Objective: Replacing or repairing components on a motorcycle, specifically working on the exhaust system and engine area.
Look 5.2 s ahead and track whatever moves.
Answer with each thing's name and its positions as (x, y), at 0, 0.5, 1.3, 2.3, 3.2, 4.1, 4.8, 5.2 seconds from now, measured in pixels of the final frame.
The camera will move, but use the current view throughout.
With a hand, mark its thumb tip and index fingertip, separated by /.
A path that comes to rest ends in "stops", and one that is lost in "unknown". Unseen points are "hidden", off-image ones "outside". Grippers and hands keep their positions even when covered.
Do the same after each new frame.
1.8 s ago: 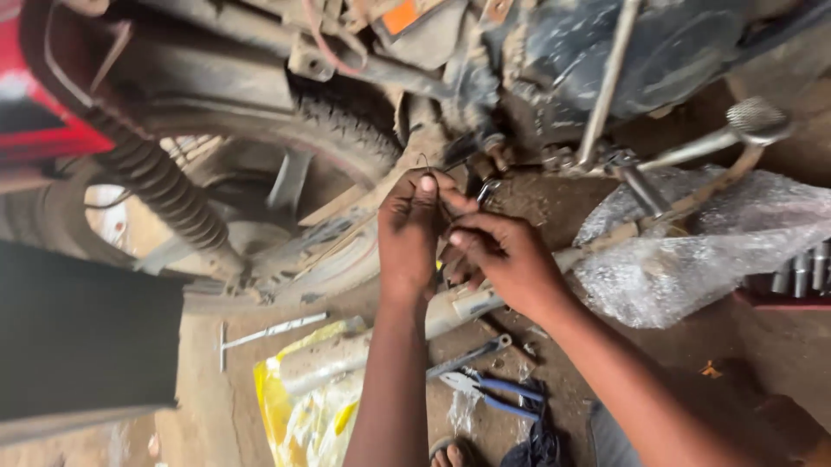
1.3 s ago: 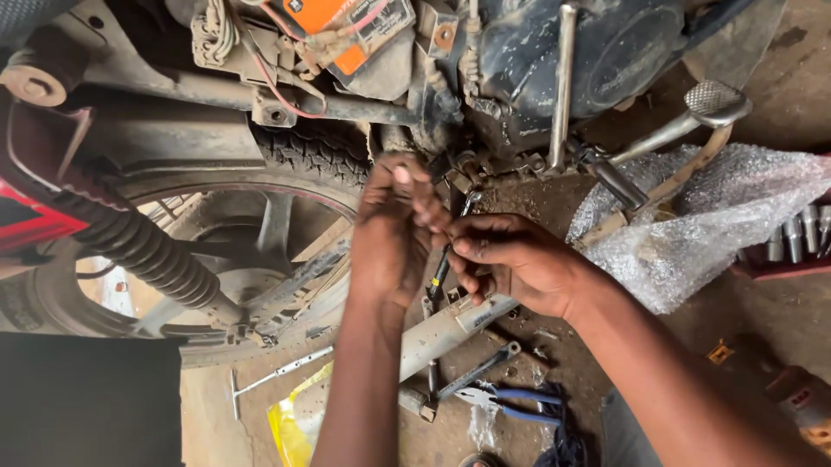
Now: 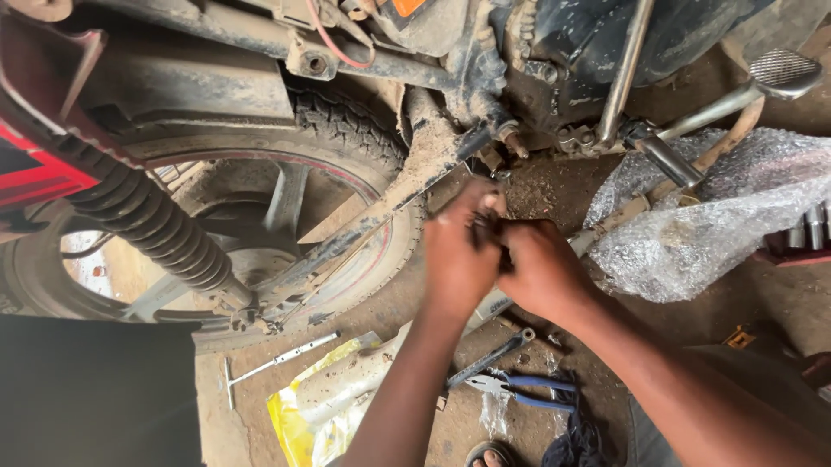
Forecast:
thin metal spring with hooked ends: (488, 228) (496, 211) (506, 202) (519, 193) (527, 177) (512, 153) hidden hidden
left hand: (480, 214)/(499, 202) (493, 175)/(506, 183) (508, 178)/(515, 172) (449, 161)/(433, 148) (453, 166)/(438, 152) (453, 166)/(438, 155) (453, 168)/(435, 152) (457, 165)/(432, 142)
right hand: (503, 263)/(496, 254) (497, 230)/(492, 226) (506, 212)/(498, 206) (523, 196)/(518, 187) (526, 195)/(530, 171) (516, 153)/(513, 141) (509, 129)/(504, 124) (517, 118)/(514, 116)

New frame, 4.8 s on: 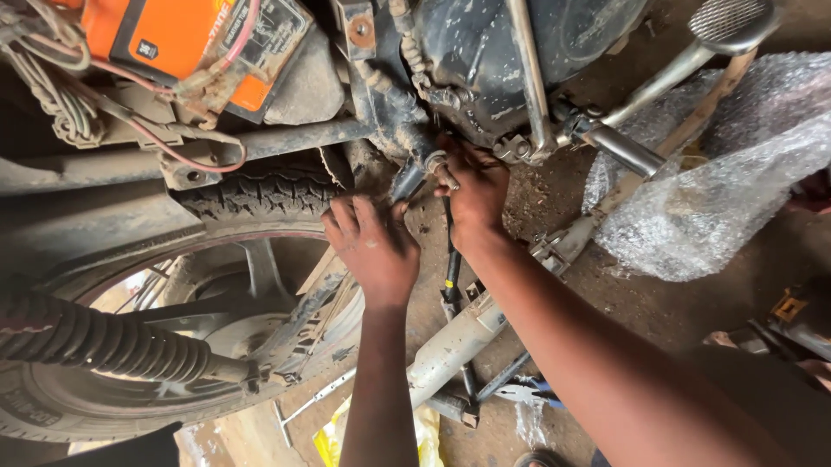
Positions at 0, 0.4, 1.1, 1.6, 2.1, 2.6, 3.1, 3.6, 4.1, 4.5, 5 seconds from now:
left hand: (397, 207)/(372, 199) (402, 201)/(368, 189) (402, 203)/(363, 191) (407, 202)/(381, 195) (410, 200)/(384, 200) (411, 206)/(361, 193) (441, 119)/(430, 114) (442, 105)/(412, 100) (428, 105)/(391, 96) (434, 118)/(373, 87) (469, 133)/(462, 125)
right hand: (446, 144)/(442, 139) (452, 130)/(451, 126) (442, 117)/(443, 113) (441, 112)/(436, 119) (443, 119)/(439, 123) (450, 147)/(447, 133) (443, 150)/(439, 152) (440, 141)/(436, 150) (444, 146)/(437, 157) (444, 146)/(439, 135) (457, 159)/(455, 154)

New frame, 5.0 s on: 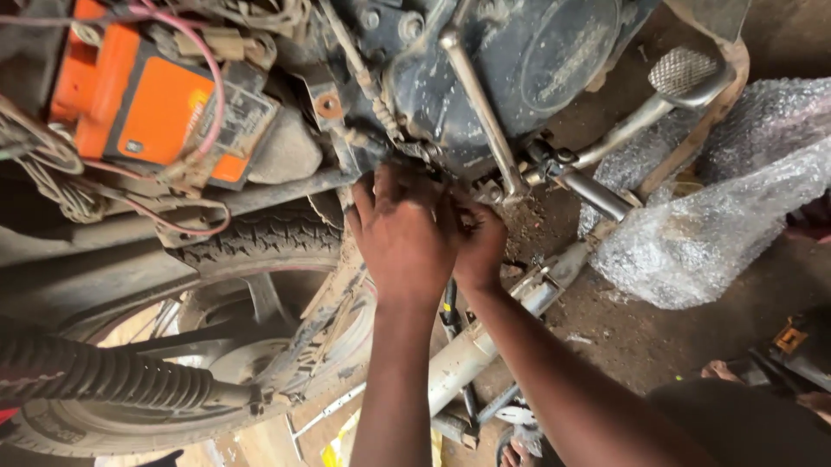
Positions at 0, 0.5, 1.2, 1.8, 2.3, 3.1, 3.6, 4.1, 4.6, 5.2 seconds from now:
left hand: (442, 198)/(435, 189) (455, 214)/(444, 200) (379, 172)/(372, 172) (395, 181)/(393, 171) (395, 186)/(397, 169) (389, 187)/(394, 172) (388, 185)/(393, 171) (402, 183)/(402, 169) (401, 181)/(402, 154) (402, 178)/(403, 155)
right hand: (444, 204)/(443, 199) (464, 215)/(461, 210) (434, 220)/(443, 192) (433, 199)/(431, 191) (429, 203)/(424, 187) (423, 198)/(423, 185) (428, 203)/(428, 188) (449, 201)/(447, 192) (435, 196)/(428, 183) (433, 193)/(428, 177)

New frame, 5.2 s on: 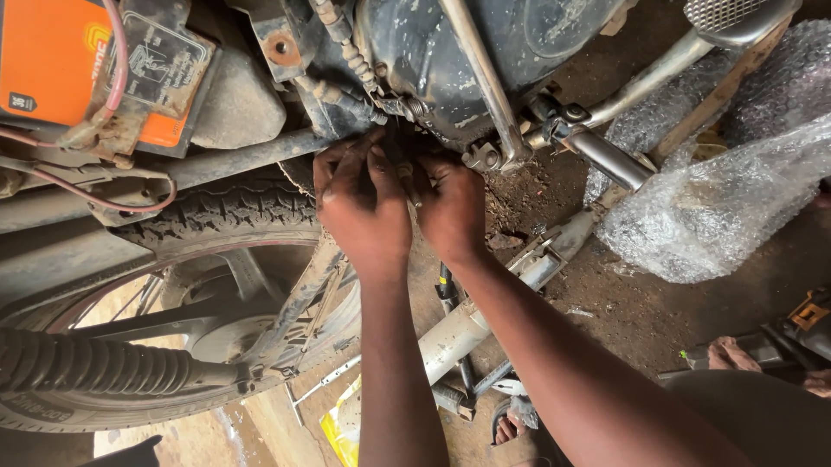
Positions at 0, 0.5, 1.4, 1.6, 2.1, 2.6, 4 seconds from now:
left hand: (372, 156)/(373, 129) (370, 155)/(372, 130) (404, 124)/(347, 119) (406, 124)/(355, 129) (408, 129)/(355, 120) (406, 128)/(355, 127) (392, 125)/(346, 129)

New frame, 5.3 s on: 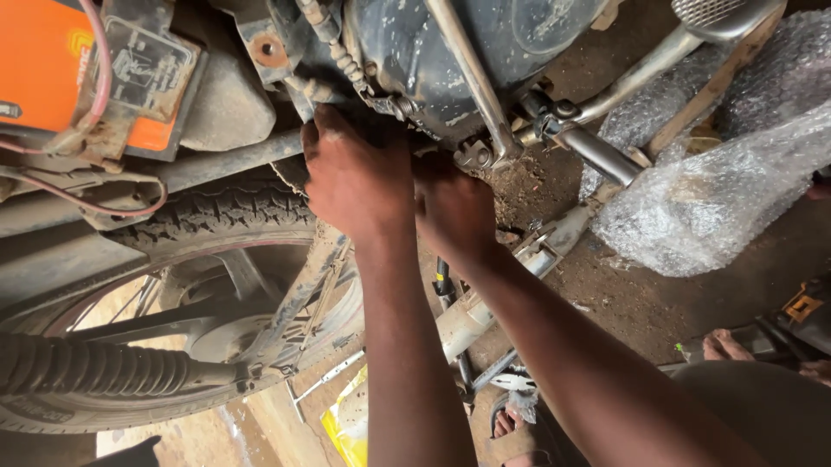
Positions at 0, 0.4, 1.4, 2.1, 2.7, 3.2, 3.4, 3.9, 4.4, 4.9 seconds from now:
left hand: (389, 124)/(326, 111) (394, 113)/(330, 98) (459, 176)/(452, 172) (444, 164)/(451, 156) (439, 158)/(456, 169) (443, 156)/(445, 153) (440, 159)/(441, 154) (446, 163)/(440, 147) (412, 215)/(419, 201) (368, 158)/(367, 147)
right hand: (401, 175)/(413, 185) (422, 178)/(419, 160) (467, 184)/(452, 164) (469, 168)/(470, 144) (460, 164)/(459, 150) (459, 169)/(461, 159) (460, 170)/(462, 153) (461, 168)/(467, 149) (458, 178)/(459, 170) (451, 177)/(451, 174)

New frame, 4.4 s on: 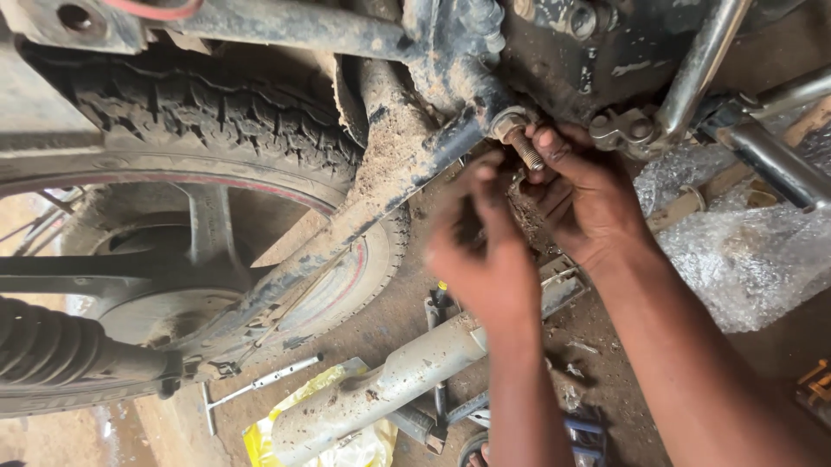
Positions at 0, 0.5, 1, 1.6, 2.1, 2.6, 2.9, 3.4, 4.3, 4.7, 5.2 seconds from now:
left hand: (491, 166)/(499, 152) (468, 67)/(468, 53) (469, 58)/(457, 49) (436, 81)/(445, 31) (444, 80)/(453, 45) (461, 78)/(466, 47) (457, 78)/(462, 48) (454, 76)/(458, 36) (461, 71)/(464, 35) (488, 76)/(468, 63) (465, 67)/(455, 58)
right hand: (543, 137)/(538, 132) (534, 134)/(527, 135) (524, 107)/(516, 112) (489, 117)/(496, 80) (502, 91)/(490, 83) (506, 91)/(490, 82) (501, 99)/(488, 87) (499, 78)/(481, 82) (506, 79)/(486, 78) (497, 90)/(479, 84) (489, 83)/(474, 75)

